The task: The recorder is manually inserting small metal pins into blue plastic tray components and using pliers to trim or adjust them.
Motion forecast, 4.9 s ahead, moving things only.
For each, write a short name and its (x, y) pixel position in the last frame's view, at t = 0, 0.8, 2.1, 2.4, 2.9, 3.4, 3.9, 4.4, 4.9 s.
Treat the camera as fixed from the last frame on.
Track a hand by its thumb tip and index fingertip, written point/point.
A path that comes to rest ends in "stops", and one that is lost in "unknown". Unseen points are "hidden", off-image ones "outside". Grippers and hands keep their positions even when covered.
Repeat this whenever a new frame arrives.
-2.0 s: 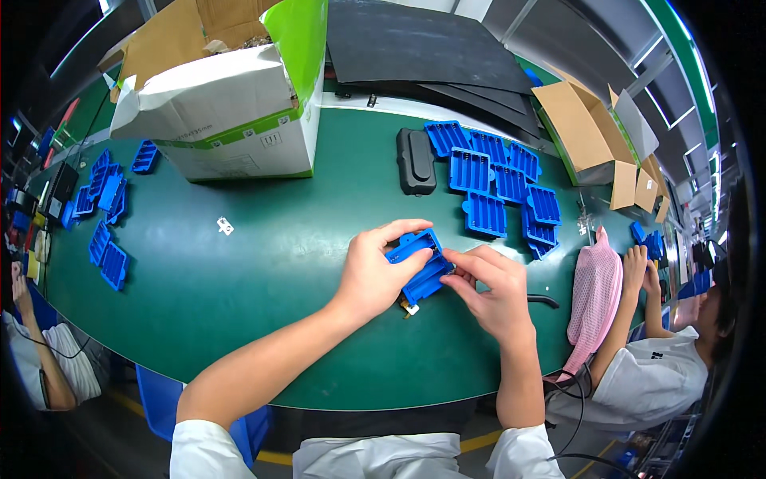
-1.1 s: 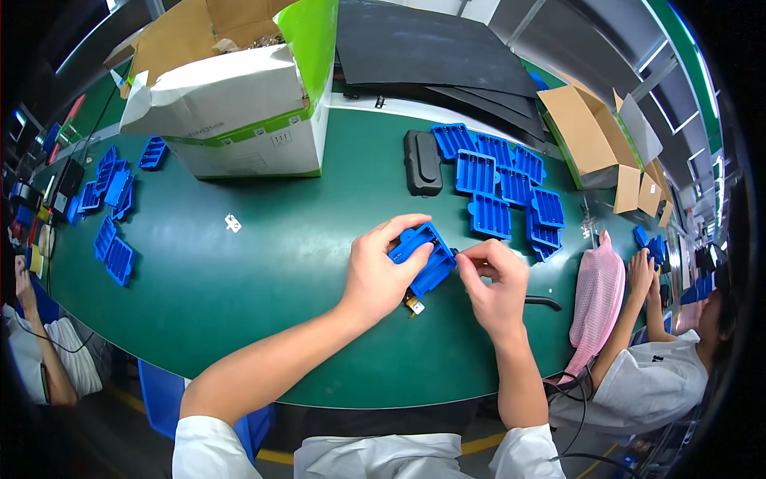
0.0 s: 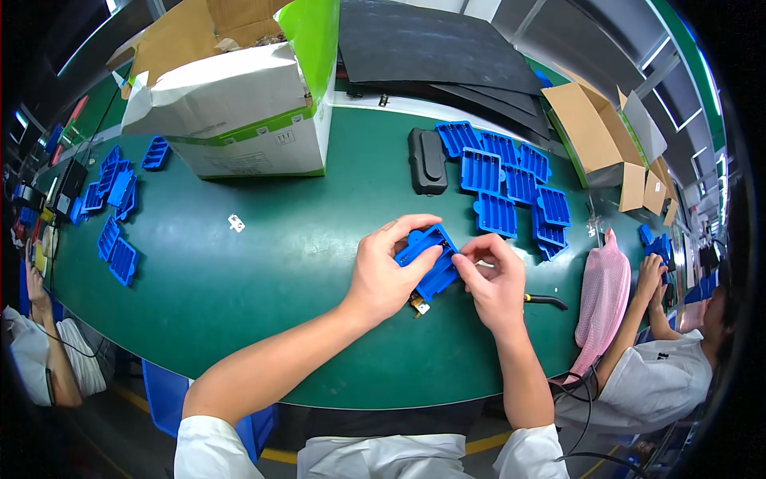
blue plastic battery tray: (429, 262) (419, 263) (423, 255) (409, 247) (423, 253) (433, 268) (432, 277) stops
black and yellow cutting pliers: (528, 303) (528, 303) (528, 303) (528, 303) (535, 307) (497, 305) (485, 278) (483, 273) (481, 267)
left hand: (436, 251)/(435, 223) (437, 252)/(423, 248) (433, 261)/(426, 234) (422, 245)/(413, 225) (435, 255)/(432, 230) (449, 275)/(445, 247) (452, 279)/(444, 256) (449, 278)/(440, 256) (446, 275)/(435, 253)
right hand: (458, 258)/(462, 252) (441, 265)/(437, 252) (451, 261)/(454, 242) (470, 272)/(486, 244) (523, 325)/(545, 304) (497, 310)/(507, 298) (491, 283)/(500, 279) (492, 281)/(499, 275) (490, 275)/(497, 267)

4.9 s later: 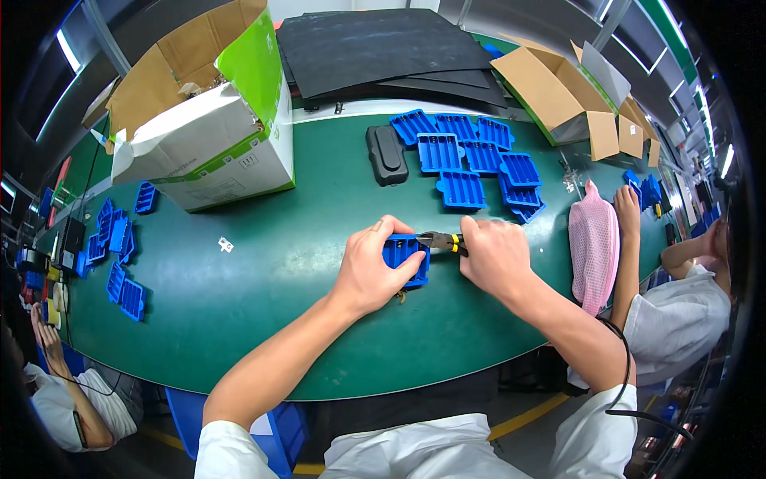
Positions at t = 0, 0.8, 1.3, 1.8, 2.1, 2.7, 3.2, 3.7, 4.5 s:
blue plastic battery tray: (405, 260) (413, 262) (413, 262) (414, 261) (406, 259) (373, 238) (366, 224) (372, 231) (379, 233)
black and yellow cutting pliers: (460, 243) (450, 249) (448, 247) (447, 246) (490, 247) (525, 261) (447, 237) (439, 262) (442, 267)
left hand: (422, 256)/(407, 237) (423, 259)/(412, 233) (423, 257)/(412, 226) (422, 256)/(408, 222) (419, 262)/(402, 237) (395, 245)/(371, 195) (388, 248)/(364, 186) (397, 250)/(369, 195) (403, 248)/(378, 193)
right hand: (471, 249)/(475, 240) (458, 258)/(466, 248) (461, 252)/(465, 246) (462, 249)/(463, 246) (480, 257)/(489, 246) (488, 267)/(494, 239) (456, 259)/(447, 229) (453, 275)/(440, 246) (457, 281)/(454, 264)

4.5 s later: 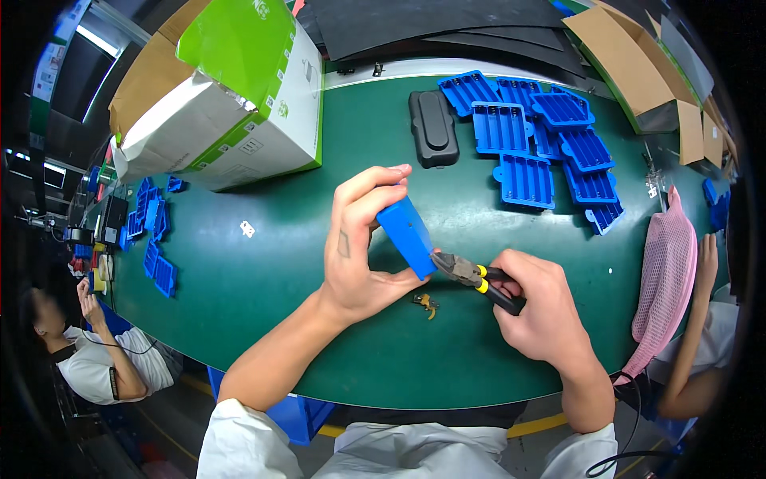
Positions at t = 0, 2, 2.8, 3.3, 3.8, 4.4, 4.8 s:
blue plastic battery tray: (407, 237) (434, 257) (411, 240) (371, 327) (434, 436) (440, 412) (436, 408)
black and yellow cutting pliers: (486, 281) (495, 273) (507, 261) (504, 272) stops
left hand: (441, 254)/(405, 188) (441, 274)/(441, 213) (437, 273)/(417, 184) (385, 391)/(353, 240) (433, 463)/(414, 417) (428, 428)/(423, 389) (427, 416)/(422, 381)
right hand: (504, 298)/(502, 279) (507, 296)/(495, 268) (513, 290)/(519, 260) (503, 302)/(518, 271) (437, 441)/(444, 423) (445, 424)/(444, 393) (444, 419)/(441, 389)

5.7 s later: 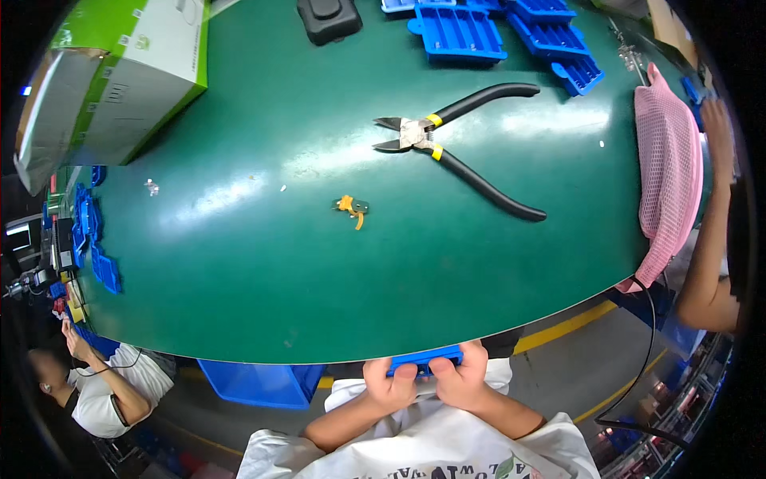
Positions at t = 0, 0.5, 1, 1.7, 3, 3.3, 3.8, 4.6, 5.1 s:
blue plastic battery tray: (425, 362) (429, 372) (431, 378) (147, 310) hidden hidden hidden hidden hidden
blue plastic battery tray: (413, 2) (413, 2) (413, 2) (413, 2) outside outside (391, 47) (426, 57) (429, 57)
small metal contact pin: hidden hidden hidden hidden hidden hidden (572, 19) (426, 92) (425, 100)
left hand: (412, 372)/(414, 340) (400, 374)/(420, 350) (403, 374)/(422, 365) (141, 310)/(129, 301) (386, 29)/outside (366, 5)/outside (396, 112)/(369, 15) (431, 125)/(392, 11) (435, 126)/(402, 12)
right hand: (427, 369)/(427, 338) (432, 373)/(425, 357) (437, 367)/(428, 355) (426, 385)/(420, 377) (474, 176)/(493, 108) (609, 30)/(603, 23) (578, 28)/(577, 24) (453, 107)/(447, 82) (453, 116)/(449, 90)

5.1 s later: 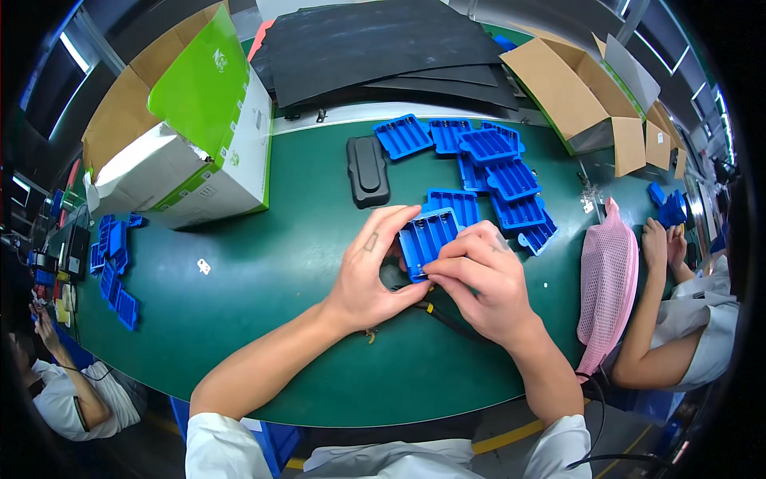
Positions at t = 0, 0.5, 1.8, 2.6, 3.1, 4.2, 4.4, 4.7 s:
blue plastic battery tray: (430, 243) (429, 245) (447, 226) (454, 233) (445, 231) (461, 224) (478, 219) (467, 216)
small metal contact pin: (423, 271) (426, 268) (428, 256) (435, 262) (430, 260) hidden hidden hidden
left hand: (426, 281)/(420, 209) (428, 283)/(420, 210) (418, 267)/(423, 253) (417, 267)/(429, 260) (416, 268)/(425, 259) (431, 255)/(428, 238) (445, 249)/(443, 238) (437, 248)/(435, 235)
right hand: (437, 280)/(437, 268) (442, 282)/(439, 267) (448, 240)/(455, 216) (450, 236)/(460, 220) (439, 247)/(451, 221) (454, 250)/(465, 210) (472, 242)/(483, 209) (467, 233)/(478, 199)

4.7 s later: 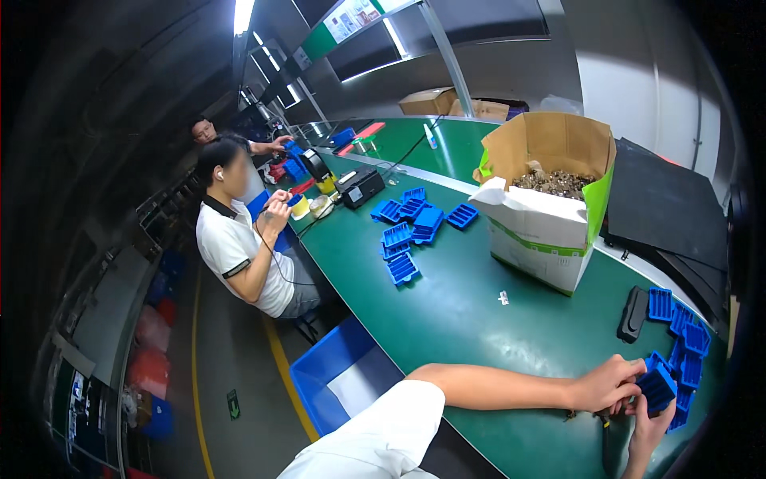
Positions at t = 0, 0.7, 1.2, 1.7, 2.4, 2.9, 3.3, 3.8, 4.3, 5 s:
blue plastic battery tray: (656, 383) (633, 361) (630, 359) (634, 363) (640, 378) stops
small metal contact pin: hidden hidden (704, 382) (674, 383) (635, 395) (631, 392) stops
left hand: (638, 387)/(642, 378) (627, 357)/(630, 356) (627, 355)/(629, 354) (631, 369)/(633, 357) (636, 375)/(639, 373) (637, 370)/(642, 369) (636, 371)/(643, 365) (635, 371)/(643, 369) (634, 371)/(642, 370) (625, 395)/(641, 363)

